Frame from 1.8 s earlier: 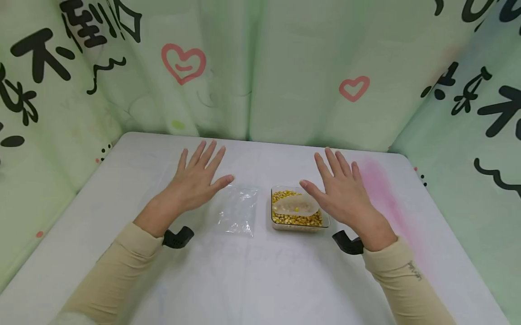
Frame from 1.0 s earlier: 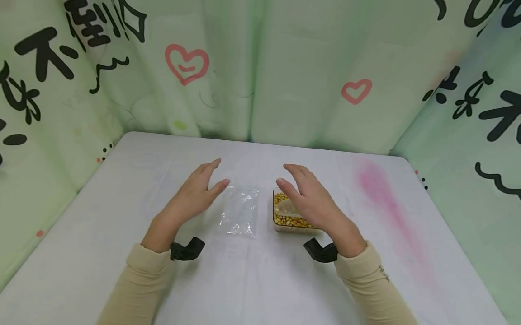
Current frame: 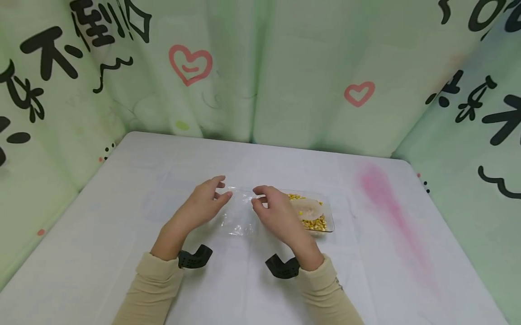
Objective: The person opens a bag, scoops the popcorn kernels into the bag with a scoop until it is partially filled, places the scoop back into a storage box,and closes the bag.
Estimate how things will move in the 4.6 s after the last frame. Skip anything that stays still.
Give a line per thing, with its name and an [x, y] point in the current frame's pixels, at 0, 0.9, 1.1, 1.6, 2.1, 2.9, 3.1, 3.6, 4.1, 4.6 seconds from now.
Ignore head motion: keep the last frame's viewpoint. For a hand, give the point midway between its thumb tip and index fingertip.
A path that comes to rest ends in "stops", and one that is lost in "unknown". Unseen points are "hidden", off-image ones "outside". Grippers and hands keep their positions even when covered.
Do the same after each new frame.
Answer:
clear plastic zip bag: [239, 212] [239, 212] [237, 211] [234, 212] [234, 203] [241, 193] [244, 192] [247, 198] [249, 192] [252, 198]
left hand: [236, 185] [227, 200] [228, 200] [228, 202] [233, 199] [239, 195] [242, 196] [239, 179] [240, 181] [252, 182]
right hand: [260, 194] [257, 205] [258, 209] [256, 204] [257, 199] [265, 177] [267, 177] [265, 189] [271, 181] [267, 184]

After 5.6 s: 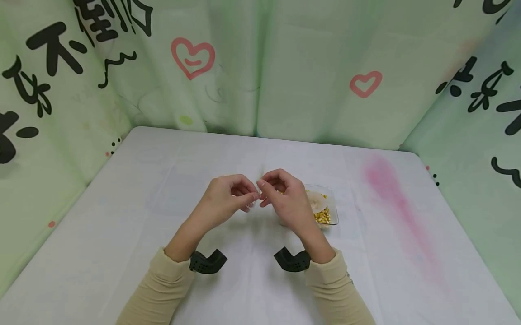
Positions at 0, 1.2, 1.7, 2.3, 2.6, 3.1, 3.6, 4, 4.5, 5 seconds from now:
clear plastic zip bag: [258, 192] [258, 186] [263, 187] [262, 191] [262, 194] [262, 194] [264, 191] [270, 192] stops
left hand: [265, 196] [265, 192] [270, 190] [262, 188] [261, 190] [257, 188] [258, 190] [273, 190] [274, 191] [274, 194]
right hand: [267, 181] [267, 184] [269, 186] [274, 188] [275, 188] [281, 187] [287, 184] stops

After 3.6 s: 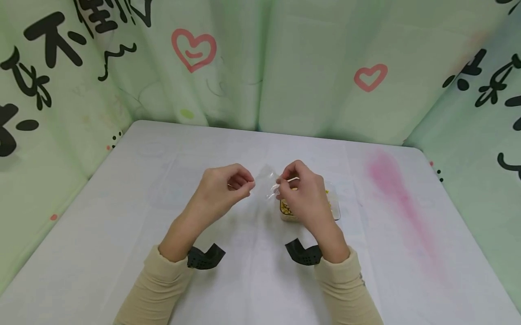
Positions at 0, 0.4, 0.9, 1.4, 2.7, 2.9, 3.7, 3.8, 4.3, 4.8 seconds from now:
left hand: [260, 185] [275, 185] [276, 187] [276, 189] [286, 190] [284, 189] [280, 189] [280, 189] [286, 187] [280, 185]
right hand: [288, 180] [286, 179] [284, 180] [288, 181] [287, 183] [289, 183] [316, 177] [322, 178] [355, 177] [347, 185]

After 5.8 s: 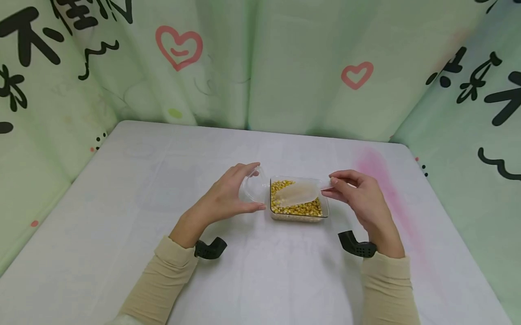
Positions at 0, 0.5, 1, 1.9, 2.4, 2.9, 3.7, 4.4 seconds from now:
translucent plastic scoop: [301, 193] [300, 195] [301, 196] [306, 191] [326, 190] [332, 192] [322, 195] [317, 196]
right hand: [334, 179] [332, 184] [332, 186] [337, 181] [356, 179] [361, 180] [347, 184] [342, 186]

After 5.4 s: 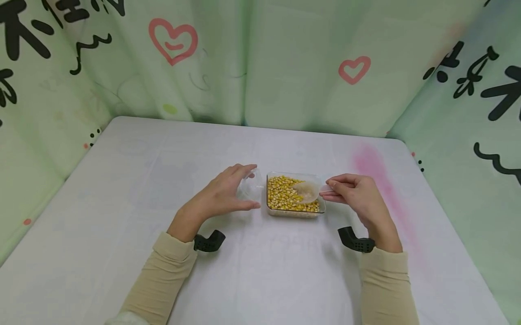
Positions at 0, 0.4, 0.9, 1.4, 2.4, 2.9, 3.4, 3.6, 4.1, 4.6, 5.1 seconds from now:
right hand: [333, 182] [336, 181] [331, 181] [328, 182] [328, 180] [332, 179] [334, 180] [335, 181] [337, 180] [341, 179] [342, 177]

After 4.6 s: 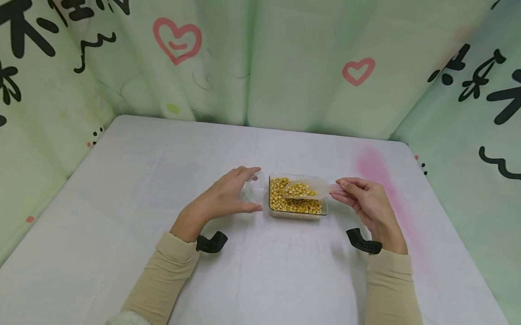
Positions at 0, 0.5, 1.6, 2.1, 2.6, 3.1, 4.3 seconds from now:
translucent plastic scoop: [309, 189] [308, 187] [289, 188] [287, 187] [287, 186] [292, 184] [322, 178]
left hand: [268, 187] [269, 188] [277, 192] [277, 193] [277, 193] [277, 192] [273, 187]
right hand: [344, 181] [345, 179] [326, 177] [325, 176] [324, 175] [330, 173] [358, 170]

